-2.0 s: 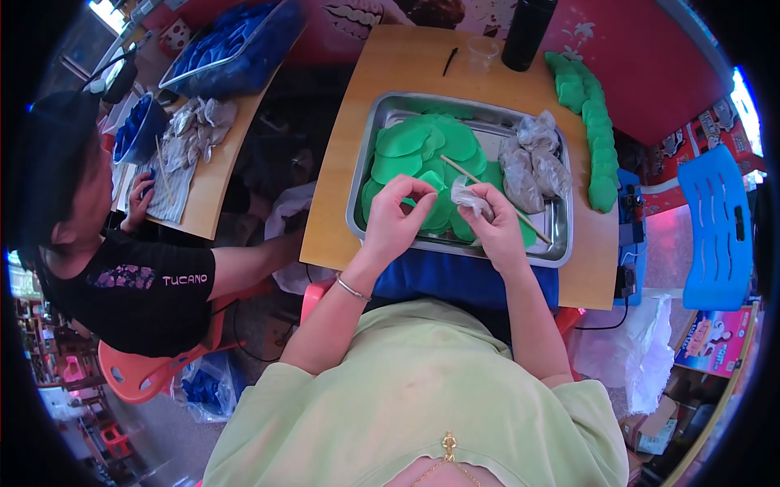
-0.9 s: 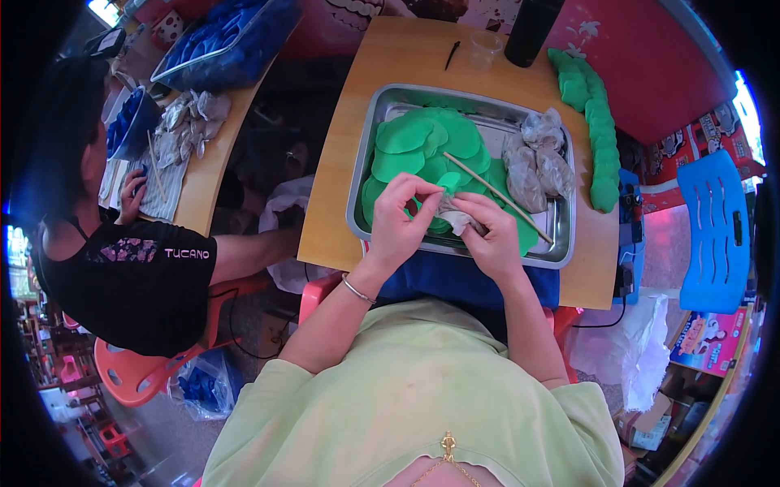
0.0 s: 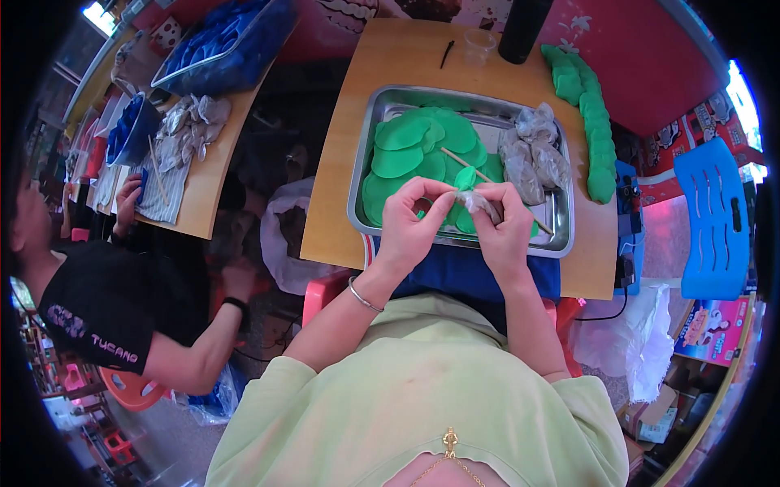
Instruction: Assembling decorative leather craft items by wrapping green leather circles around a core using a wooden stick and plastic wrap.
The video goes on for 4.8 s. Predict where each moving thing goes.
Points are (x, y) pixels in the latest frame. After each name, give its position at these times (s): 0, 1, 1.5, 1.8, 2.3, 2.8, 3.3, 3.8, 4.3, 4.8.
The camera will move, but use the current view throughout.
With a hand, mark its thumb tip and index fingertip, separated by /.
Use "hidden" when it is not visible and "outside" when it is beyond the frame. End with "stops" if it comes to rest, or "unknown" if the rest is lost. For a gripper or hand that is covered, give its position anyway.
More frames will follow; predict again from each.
green round leather pouch: (466, 181) (457, 184) (457, 186) (453, 190) (467, 192) (455, 193) (448, 198) (450, 207) (430, 207) (440, 210)
small plastic-wrapped filler packet: (479, 205) (483, 220) (474, 224) (481, 224) (479, 219) (477, 215) (477, 219) (484, 222) (472, 213) (475, 222)
left hand: (454, 196)/(456, 193) (460, 209)/(459, 206) (456, 207)/(456, 201) (457, 215)/(456, 209) (466, 224)/(462, 210) (453, 211)/(451, 202) (460, 221)/(462, 215) (451, 208)/(443, 181) (440, 210)/(438, 186) (450, 209)/(443, 187)
right hand: (473, 201)/(480, 192) (480, 218)/(486, 198) (479, 220)/(478, 201) (482, 220)/(482, 201) (480, 217)/(486, 200) (466, 211)/(472, 200) (467, 216)/(480, 200) (474, 225)/(485, 204) (466, 216)/(476, 193) (465, 228)/(469, 205)

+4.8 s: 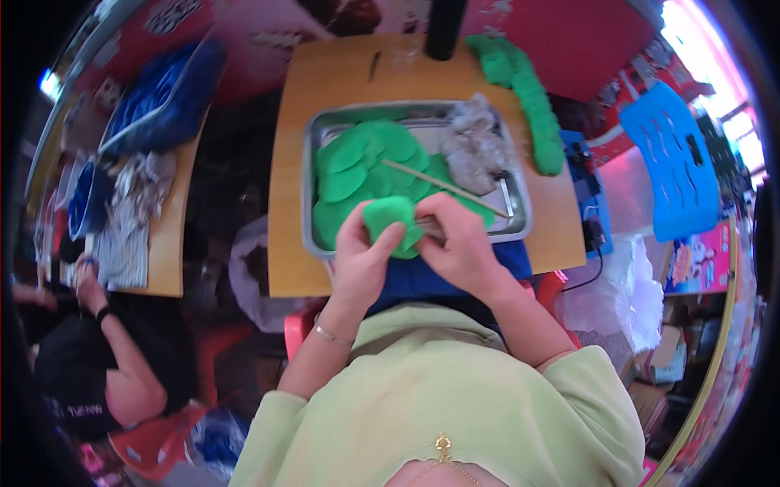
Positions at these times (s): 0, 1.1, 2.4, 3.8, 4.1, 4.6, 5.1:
green round leather pouch: (391, 223) (387, 221) (342, 208) (370, 203) (367, 200) (371, 202) (379, 202)
small plastic-wrapped filler packet: (428, 226) (423, 226) (369, 213) (402, 210) (407, 204) (403, 212) (420, 203)
left hand: (401, 220)/(390, 201) (389, 216)/(393, 204) (343, 204)/(354, 183) (377, 200)/(379, 189) (368, 196)/(373, 186) (375, 201)/(376, 190) (389, 202)/(389, 189)
right hand: (420, 235)/(419, 211) (423, 241)/(424, 212) (722, 169)/(730, 151) (401, 225)/(398, 183) (400, 212)/(405, 179) (397, 217)/(397, 195) (414, 220)/(406, 186)

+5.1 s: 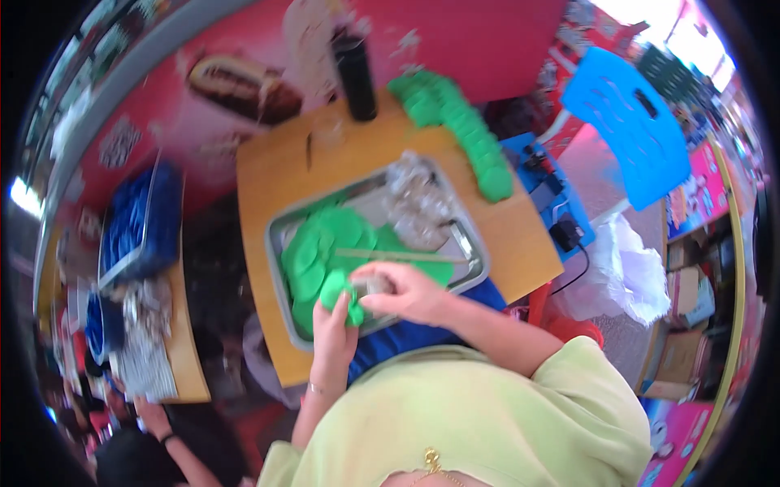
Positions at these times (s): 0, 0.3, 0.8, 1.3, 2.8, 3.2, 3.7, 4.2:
green round leather pouch: (339, 295) (339, 290) (351, 300) (348, 300) (359, 310) (367, 308) stops
small plastic-wrapped filler packet: (372, 287) (360, 294) (376, 299) (378, 277) (377, 302) (373, 299) hidden hidden
left hand: (348, 290)/(347, 276) (337, 284)/(353, 271) (342, 290)/(376, 274) (370, 296)/(352, 288) (365, 301)/(361, 299) stops
right hand: (370, 305)/(356, 276) (372, 308)/(357, 276) (373, 301)/(376, 285) (372, 282)/(383, 264) (390, 304)/(384, 296) (383, 302)/(380, 296) (380, 295)/(379, 288) (383, 294)/(383, 289)

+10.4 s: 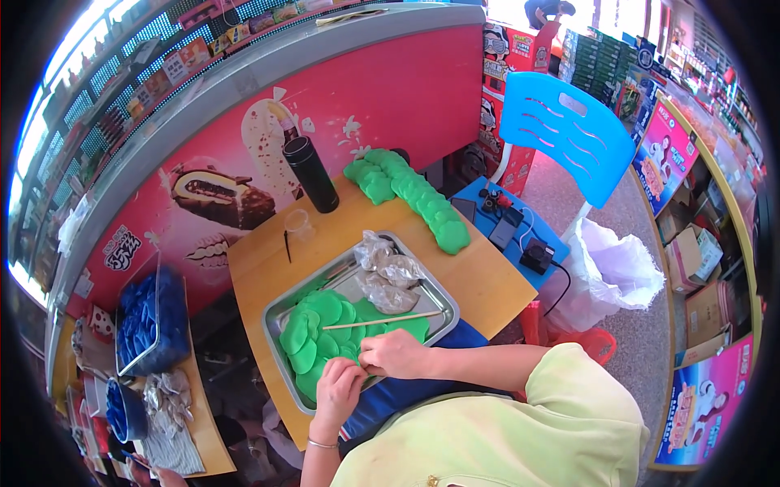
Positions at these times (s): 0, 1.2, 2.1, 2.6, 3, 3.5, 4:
green round leather pouch: (362, 369) (375, 361) (370, 367) (364, 357) (364, 353) (361, 353) (360, 348)
left hand: (366, 375)/(364, 371) (366, 372)/(367, 362) (370, 371)/(362, 364) (367, 359)/(354, 340) (367, 357)/(354, 338) (355, 353)/(349, 338) (358, 352)/(351, 340)
right hand: (373, 365)/(374, 362) (385, 351)/(379, 345) (390, 359)/(383, 355) (380, 360)/(378, 347) (380, 353)/(378, 340) (380, 355)/(377, 347) (378, 355)/(372, 347)

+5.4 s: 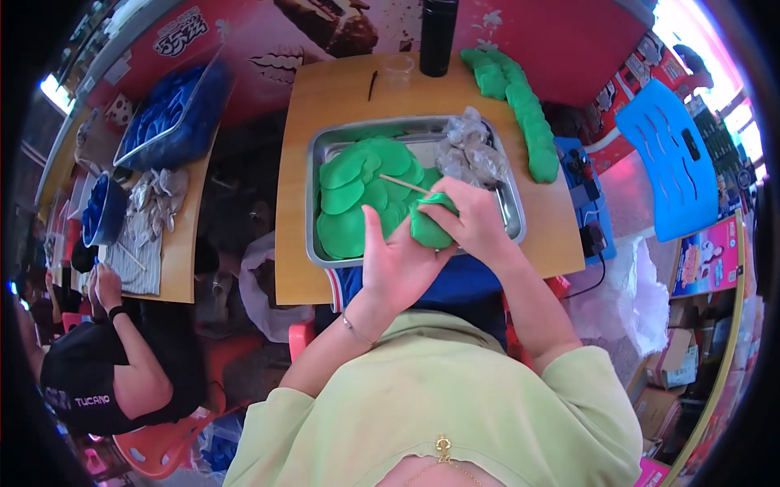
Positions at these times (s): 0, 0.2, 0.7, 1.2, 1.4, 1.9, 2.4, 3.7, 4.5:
green round leather pouch: (433, 222) (421, 220) (433, 202) (418, 235) (422, 231) (419, 212) (440, 176) (496, 87) (485, 88)
left hand: (361, 206)/(445, 195) (359, 202)/(442, 189) (361, 214)/(421, 186) (367, 207)/(443, 191) (440, 236)/(449, 203) (428, 232)/(430, 203) (435, 217)/(437, 192) (545, 196)/(583, 223) (477, 298)/(487, 269)
right hand: (431, 216)/(437, 204) (428, 201)/(439, 182) (454, 190)/(454, 172) (445, 221)/(443, 176) (439, 220)/(444, 186) (447, 224)/(452, 204) (448, 205)/(459, 192) (500, 95)/(500, 78) (401, 234)/(398, 222)

